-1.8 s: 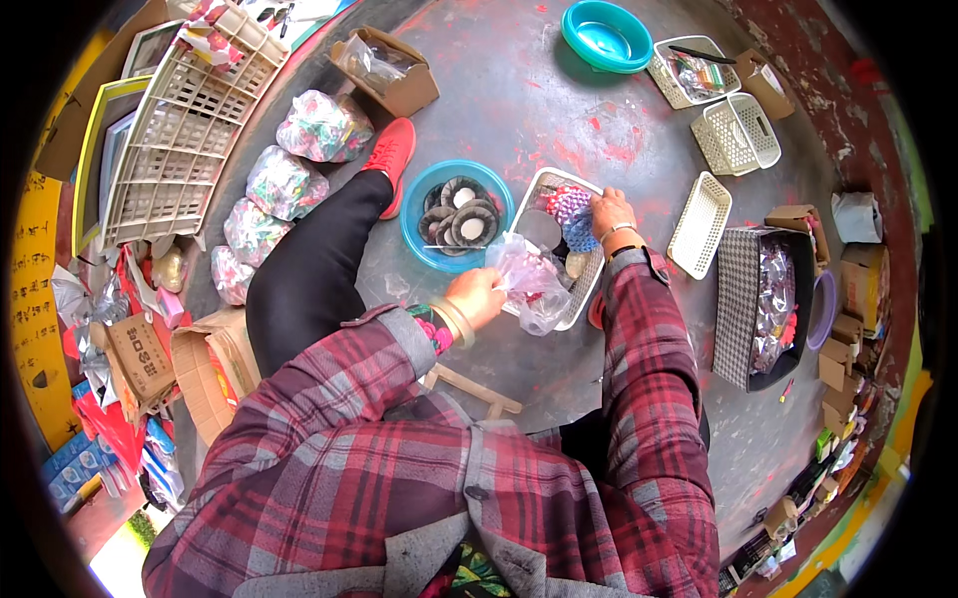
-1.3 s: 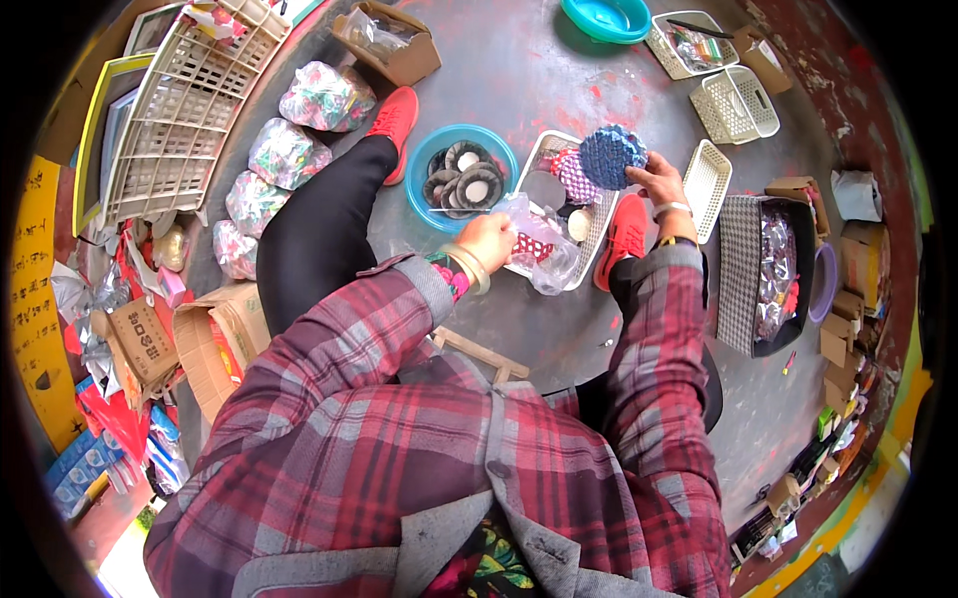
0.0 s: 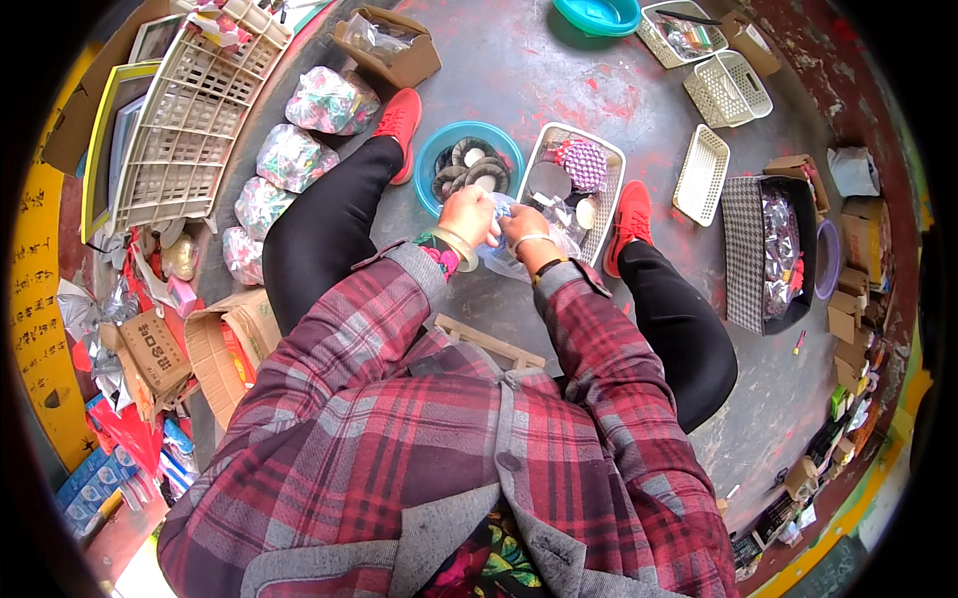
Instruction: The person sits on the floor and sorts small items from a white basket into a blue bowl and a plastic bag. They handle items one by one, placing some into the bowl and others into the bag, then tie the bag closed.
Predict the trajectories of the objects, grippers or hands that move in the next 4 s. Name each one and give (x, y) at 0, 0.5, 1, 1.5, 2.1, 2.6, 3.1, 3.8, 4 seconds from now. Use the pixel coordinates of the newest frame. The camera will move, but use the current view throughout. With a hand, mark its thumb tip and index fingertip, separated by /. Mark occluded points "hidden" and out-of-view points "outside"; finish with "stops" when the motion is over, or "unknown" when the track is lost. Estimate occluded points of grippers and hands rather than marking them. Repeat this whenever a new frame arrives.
clear plastic bag with polka-dot pieces: (521, 247) (536, 229) (557, 244) (555, 237) (565, 234) (565, 231) (565, 234) (555, 244) (557, 240)
stack of blue polka-dot fabric rounds: (501, 236) (518, 221) (547, 236) (544, 235) (551, 234) (549, 232) (543, 233) (540, 246) hidden
stack of purple polka-dot fabric rounds: (584, 164) (584, 164) (584, 164) (584, 164) (584, 164) (575, 162) (589, 183) (556, 224) (552, 231)
left hand: (489, 200)/(493, 209) (496, 191)/(499, 203) (535, 215)/(536, 223) (543, 220)/(545, 226) (542, 225)/(544, 236) (539, 227)/(541, 237) (545, 229)/(547, 238) (521, 217)/(523, 219) (524, 214)/(526, 217)
right hand: (505, 220)/(508, 217) (582, 255)/(583, 251) (579, 266)/(580, 260) (587, 260)/(580, 251) (591, 159)/(579, 141) (593, 165)/(579, 145) (618, 181)/(616, 171) (572, 232)/(571, 215) (575, 244)/(573, 224)

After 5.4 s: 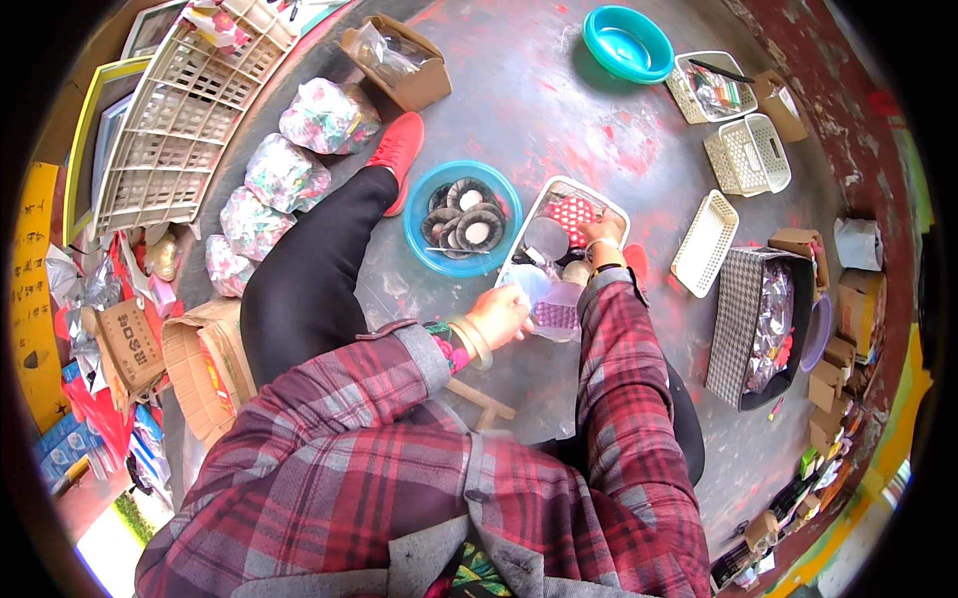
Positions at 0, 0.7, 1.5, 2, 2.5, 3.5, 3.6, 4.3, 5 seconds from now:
clear plastic bag with polka-dot pieces: (545, 303) (551, 311) (547, 304) (551, 299) (552, 347) (407, 578) (379, 573) (323, 546) (331, 536)
stack of purple polka-dot fabric rounds: (555, 309) (559, 319) (558, 326) (564, 316) (549, 419) outside outside hidden hidden
stack of red polka-dot fabric rounds: (573, 218) (584, 217) (532, 310) (522, 307) (500, 437) outside outside outside hidden
left hand: (524, 307)/(525, 313) (525, 298)/(526, 303) (516, 281)/(523, 283) (518, 286)/(518, 267) (556, 350)/(576, 319) outside/(399, 590) (346, 591)/(369, 582) (292, 552)/(298, 550) (348, 543)/(348, 543)
right hand: (582, 226)/(600, 211) (592, 219)/(593, 216) (594, 273)/(598, 279) (607, 305)/(608, 301) (635, 333)/(627, 334) (418, 553)/(417, 528) (403, 553)/(399, 531) (327, 520)/(317, 514) (332, 519)/(317, 505)

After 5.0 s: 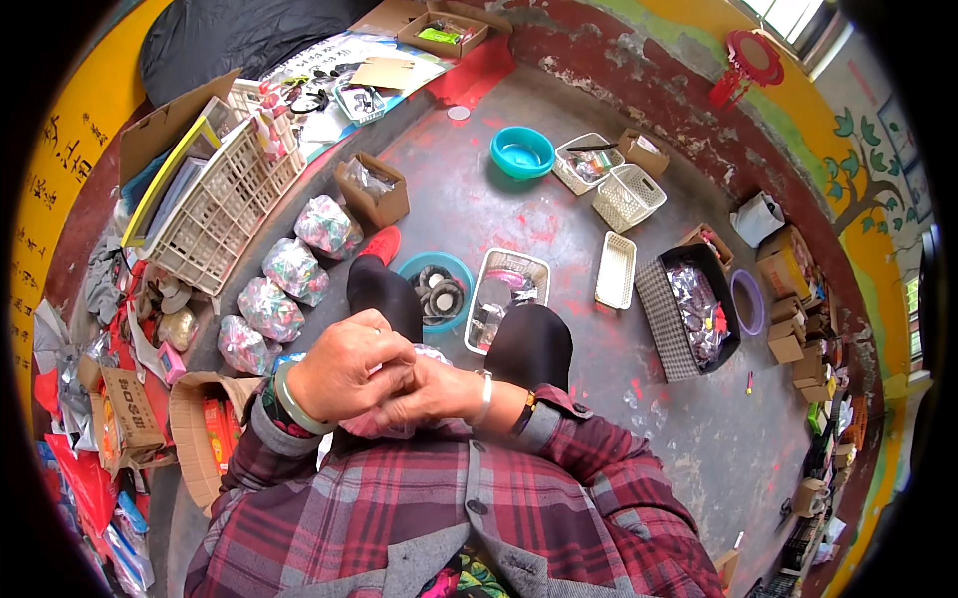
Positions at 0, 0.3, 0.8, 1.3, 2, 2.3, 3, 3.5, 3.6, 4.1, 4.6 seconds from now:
clear plastic bag with polka-dot pieces: (386, 407) (378, 392) (398, 390) (394, 398) (388, 394) (392, 381) (393, 380) (396, 364) (395, 366) (388, 370) (396, 373)
stack of purple polka-dot fabric rounds: hidden hidden hidden (401, 400) (399, 374) (408, 356) (420, 358) (403, 339) (401, 339) (389, 335) (401, 336)
stack of red polka-dot fabric rounds: hidden hidden hidden hidden (379, 415) (377, 399) (371, 393) (376, 399) (377, 400) (382, 406) (399, 408)
left hand: (408, 372)/(410, 362) (391, 392)/(385, 323) (386, 384)/(388, 352) (373, 367)/(383, 369) (380, 350)/(397, 348) (358, 342)/(365, 342) (348, 342)/(353, 343) (388, 384)/(392, 376) (390, 386)/(394, 366) (375, 368)/(376, 357) (398, 373)/(397, 343)
right hand: (384, 408)/(369, 404) (386, 355)/(394, 387) (397, 357)/(396, 373) (403, 359)/(389, 350) (405, 370)/(390, 359) (429, 369)/(422, 364) (445, 387)/(445, 383) (403, 385)/(397, 376) (401, 382)/(397, 376) (401, 359)/(394, 354) (419, 361)/(412, 358)

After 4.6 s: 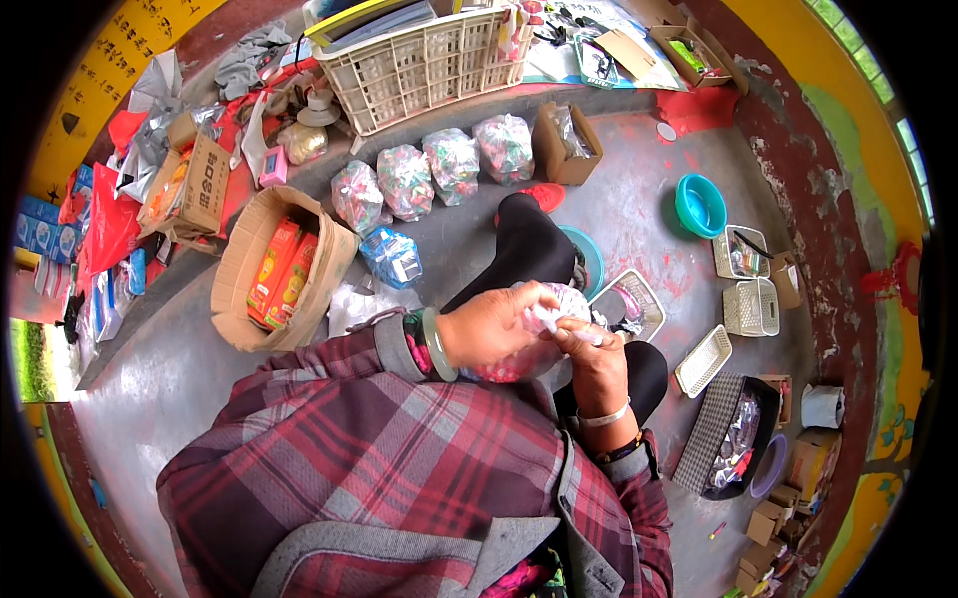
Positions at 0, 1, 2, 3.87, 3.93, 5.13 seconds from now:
clear plastic bag with polka-dot pieces: (531, 332) (562, 322) (517, 322) (441, 243) (429, 238) (429, 238)
stack of purple polka-dot fabric rounds: (563, 303) (576, 307) (538, 307) (434, 227) (422, 223) (422, 223)
stack of red polka-dot fabric rounds: (509, 363) hidden (483, 353) (450, 254) (433, 251) (433, 251)
left hand: (538, 334)/(557, 309) (540, 334)/(544, 332) (533, 302)/(532, 301) (442, 255)/(434, 255) (418, 272)/(413, 273) (353, 325)/(346, 319)
right hand: (563, 337)/(556, 329) (558, 338)/(560, 335) (549, 352)/(547, 349) (601, 337)/(598, 336) (595, 334)/(592, 333) (587, 344)/(586, 342)

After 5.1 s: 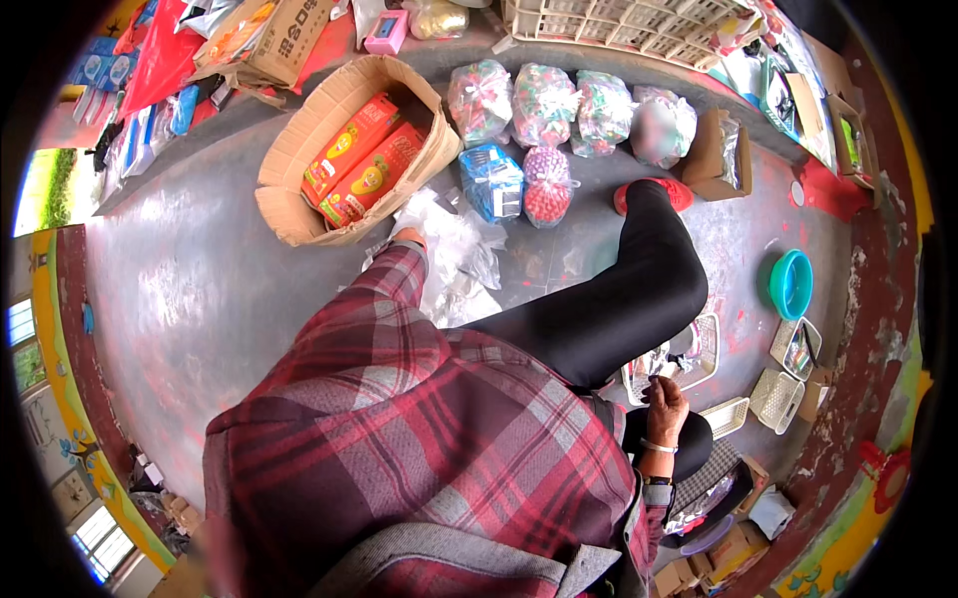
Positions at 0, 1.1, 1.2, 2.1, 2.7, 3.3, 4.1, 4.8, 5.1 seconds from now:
empty clear plastic bag: (445, 239) (434, 242) (434, 241) (442, 242) (579, 255) (680, 338) (628, 320) (671, 355) (681, 357)
empty clear plastic bag: hidden (434, 245) (434, 244) (442, 252) (625, 378) (727, 462) (653, 374) (701, 427) (712, 431)
left hand: (416, 232)/(410, 221) (416, 240)/(421, 238) (417, 240)/(420, 238) (419, 244)/(414, 234) (593, 141)/(592, 149) (715, 267)/(713, 270) (601, 295)/(600, 304) (718, 293)/(734, 271) (670, 359)/(668, 358)
right hand: (655, 383)/(654, 379) (652, 378)/(649, 375) (652, 379)/(649, 375) (650, 383)/(647, 381) (660, 386)/(654, 383) (713, 401)/(725, 372) (678, 374)/(707, 354) (709, 390)/(717, 364) (700, 391)/(700, 380)

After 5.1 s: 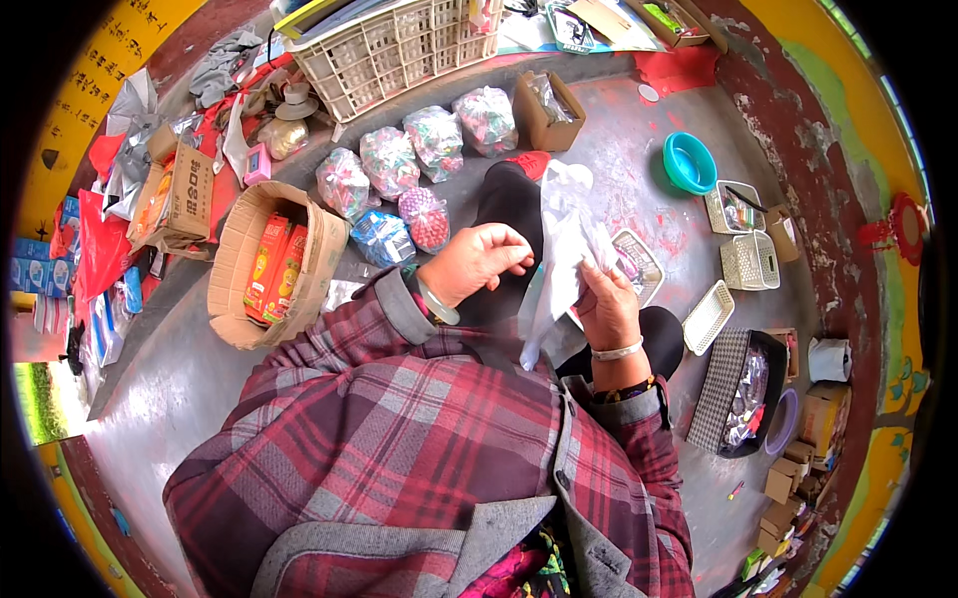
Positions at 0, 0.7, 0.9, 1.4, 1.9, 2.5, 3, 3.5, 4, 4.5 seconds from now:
empty clear plastic bag: (566, 257) (558, 270) (553, 274) (557, 278) (573, 281) (562, 278) (542, 269) (545, 290) (558, 310) (550, 290)
empty clear plastic bag: (563, 257) (554, 255) (525, 246) (398, 255) (379, 306) (342, 286) (342, 286) (342, 286) hidden hidden
left hand: (522, 249)/(528, 253) (538, 247)/(535, 250) (483, 208)/(485, 212) (349, 234)/(351, 237) (351, 307)/(346, 307) (500, 253)/(547, 204) (542, 223)/(556, 224) (553, 214)/(588, 254) (562, 289)/(577, 288) (555, 249)/(568, 277)
right hand: (588, 264)/(583, 257) (576, 270)/(564, 267) (594, 263)/(576, 263) (604, 264)/(594, 254) (624, 265)/(612, 255) (628, 238)/(594, 218) (621, 255)/(616, 244) (593, 269)/(606, 241) (631, 282)/(627, 268) (731, 398)/(742, 390)

